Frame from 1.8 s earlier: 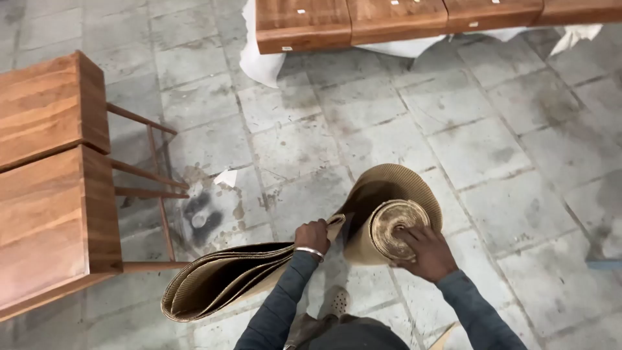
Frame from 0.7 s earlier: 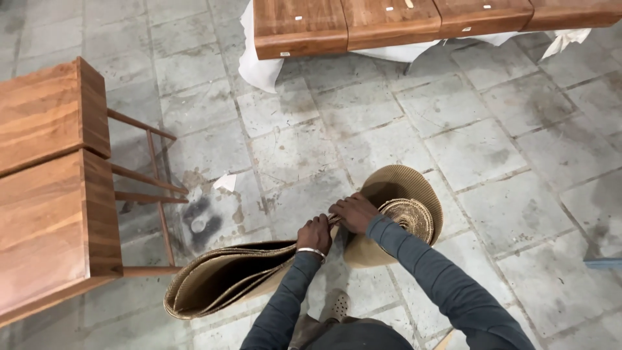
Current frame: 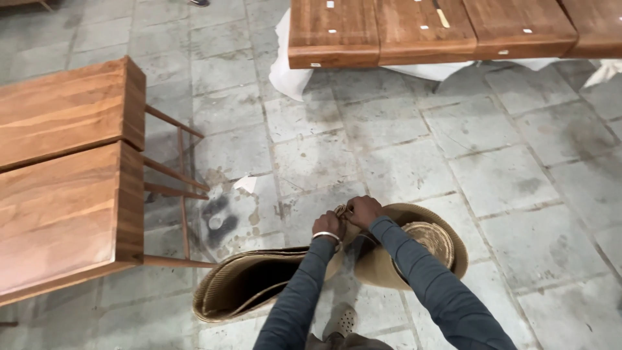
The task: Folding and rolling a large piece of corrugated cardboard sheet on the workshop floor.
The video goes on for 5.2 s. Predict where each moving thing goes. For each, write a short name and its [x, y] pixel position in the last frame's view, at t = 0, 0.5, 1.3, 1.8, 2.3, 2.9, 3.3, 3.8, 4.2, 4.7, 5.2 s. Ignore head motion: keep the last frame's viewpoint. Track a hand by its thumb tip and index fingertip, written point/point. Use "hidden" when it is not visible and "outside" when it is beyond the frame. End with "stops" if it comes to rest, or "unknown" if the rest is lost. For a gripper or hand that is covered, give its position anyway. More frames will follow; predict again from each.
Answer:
brown corrugated cardboard sheet with rolled end: [345, 238] [347, 233] [354, 237] [330, 248] [318, 274] [336, 256] [318, 246] [333, 261] [317, 240] [309, 240] [302, 240]
left hand: [340, 218]/[333, 219] [333, 205]/[331, 211] [350, 232]/[328, 234] [316, 225]/[327, 229] [290, 241]/[278, 230] [295, 228]/[291, 223] [269, 226]/[264, 219] [219, 263]/[210, 256] [192, 286]/[185, 281] [185, 304]/[180, 300] [187, 307]/[180, 300]
right hand: [344, 214]/[349, 211] [329, 204]/[338, 200] [333, 190]/[340, 189] [281, 217]/[283, 214] [261, 241]/[260, 237] [341, 242]/[361, 219] [416, 262]/[413, 243] [430, 267]/[437, 224] [437, 277]/[441, 234] [330, 261]/[319, 243] [193, 295]/[185, 290]

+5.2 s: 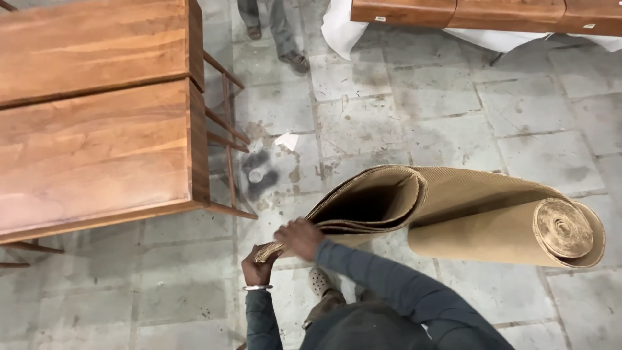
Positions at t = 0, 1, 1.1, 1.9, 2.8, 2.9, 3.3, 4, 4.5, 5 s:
brown corrugated cardboard sheet with rolled end: [398, 199] [396, 204] [399, 204] [409, 204] [412, 201] [412, 204] [416, 197] [433, 201] [430, 228] [425, 224]
left hand: [279, 251]/[271, 244] [270, 253]/[264, 249] [269, 255]/[261, 250] [404, 204]/[398, 191] [405, 193]/[400, 187] [405, 193]/[399, 188] [406, 188]/[398, 186] [415, 182]/[405, 182] [417, 182]/[406, 182] [394, 197]/[378, 199]
right hand: [287, 241]/[279, 235] [403, 194]/[403, 183] [405, 194]/[404, 183] [409, 195]/[406, 186] [411, 191]/[406, 182] [411, 189]/[407, 181] [417, 184]/[424, 174] [416, 176]/[416, 169] [407, 169]/[411, 157] [392, 191]/[379, 181]

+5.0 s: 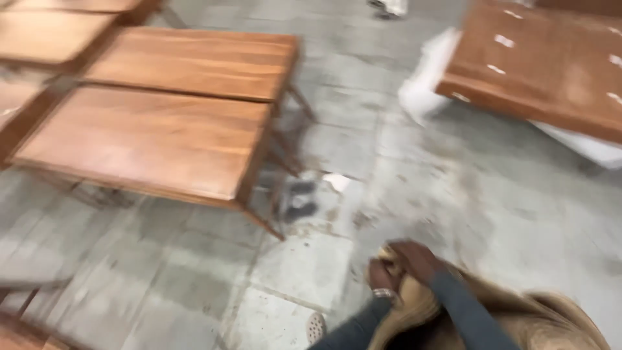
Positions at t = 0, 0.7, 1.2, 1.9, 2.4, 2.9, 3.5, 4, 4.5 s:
brown corrugated cardboard sheet with rolled end: [423, 306] [389, 276] [425, 309] [449, 298] [439, 293] [453, 304] [435, 291] [434, 294] [442, 302]
left hand: [404, 265]/[387, 261] [382, 275]/[377, 267] [343, 279]/[339, 268] [355, 270]/[353, 265] [339, 278]/[340, 270] [322, 287]/[324, 276] [307, 278]/[306, 268] [407, 287]/[407, 276] [444, 287]/[443, 278]
right hand: [398, 257]/[389, 242] [401, 273]/[399, 255] [376, 267]/[373, 258] [373, 275]/[377, 261] [436, 292]/[442, 278] [465, 308]/[474, 295] [449, 289]/[452, 278] [453, 287]/[452, 278] [455, 291]/[459, 280]

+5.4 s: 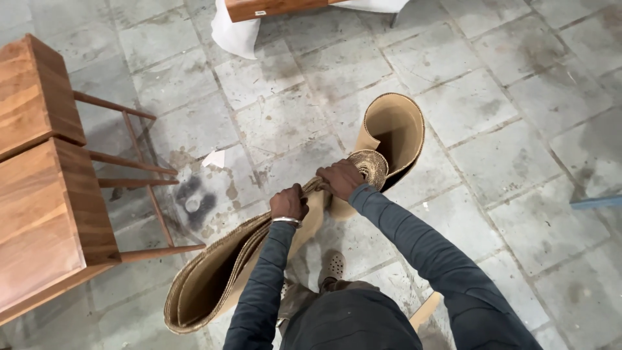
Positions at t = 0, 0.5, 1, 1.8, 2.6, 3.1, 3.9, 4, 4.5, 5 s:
brown corrugated cardboard sheet with rolled end: [311, 206] [315, 209] [317, 210] [328, 229] [297, 225] [303, 223] [307, 217] [306, 217] [292, 229] [295, 225]
left hand: [305, 202]/[298, 195] [312, 189]/[301, 194] [309, 184]/[301, 187] [318, 193]/[320, 185] [291, 225]/[278, 212] [287, 204]/[278, 190] [257, 246]/[250, 236] [254, 249]/[246, 240] [246, 274]/[229, 261] [276, 240]/[266, 225]
right hand: [321, 188]/[319, 177] [314, 179]/[323, 173] [303, 175]/[310, 172] [300, 170]/[299, 161] [276, 196]/[259, 189] [280, 208]/[265, 202] [304, 215]/[308, 200] [302, 218]/[303, 201] [282, 229]/[281, 216] [278, 242]/[275, 227]

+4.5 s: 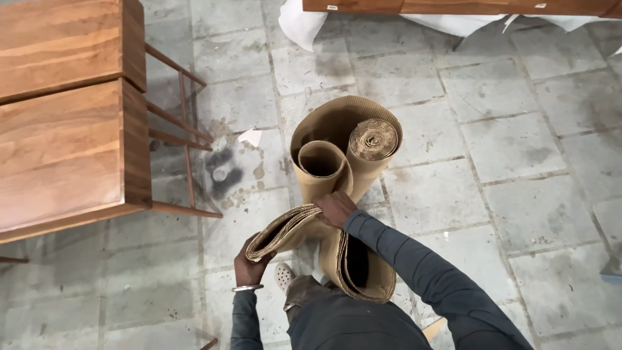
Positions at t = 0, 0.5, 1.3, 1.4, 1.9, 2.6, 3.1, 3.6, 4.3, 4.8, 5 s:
brown corrugated cardboard sheet with rolled end: [326, 219] [329, 216] [323, 211] [323, 214] [310, 216] [316, 198] [309, 185] [308, 187] [334, 197] stops
left hand: [274, 250]/[260, 234] [306, 226]/[300, 209] [292, 212]/[289, 205] [288, 218]/[284, 207] [251, 239]/[246, 227] [330, 224]/[325, 215] [333, 210]/[324, 203] [331, 207]/[324, 200] stops
right hand: [316, 217]/[318, 205] [310, 228]/[310, 213] [349, 234]/[359, 227] [355, 231]/[362, 220] [345, 220]/[347, 204] [339, 215]/[332, 197] [337, 208]/[340, 194] [338, 209]/[337, 192] [348, 203]/[352, 189] [351, 199]/[357, 188] [351, 198]/[358, 190]

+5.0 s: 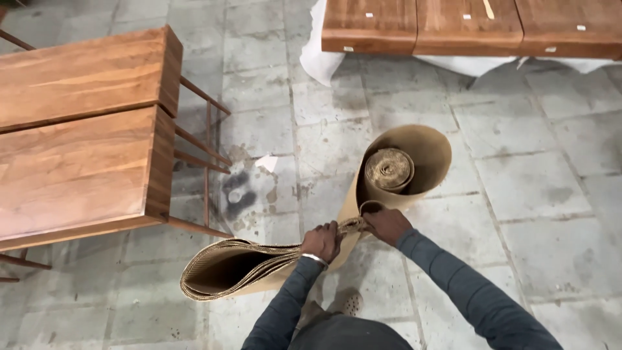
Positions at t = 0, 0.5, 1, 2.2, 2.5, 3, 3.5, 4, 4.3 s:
brown corrugated cardboard sheet with rolled end: [348, 228] [346, 218] [344, 216] [316, 220] [309, 212] [330, 203] [350, 229] [362, 237] [361, 230]
left hand: [340, 235]/[333, 229] [340, 223]/[331, 221] [337, 217]/[328, 219] [303, 248]/[292, 243] [327, 233]/[319, 231] [313, 230]/[319, 227] [308, 243]/[297, 227] [297, 252]/[291, 239] [280, 257]/[274, 246]
right hand: [364, 228]/[372, 220] [359, 218]/[365, 212] [344, 213]/[355, 210] [315, 197]/[329, 190] [282, 194]/[286, 183] [272, 221]/[270, 213] [299, 241]/[291, 230] [320, 250]/[312, 237] [311, 250]/[310, 234]

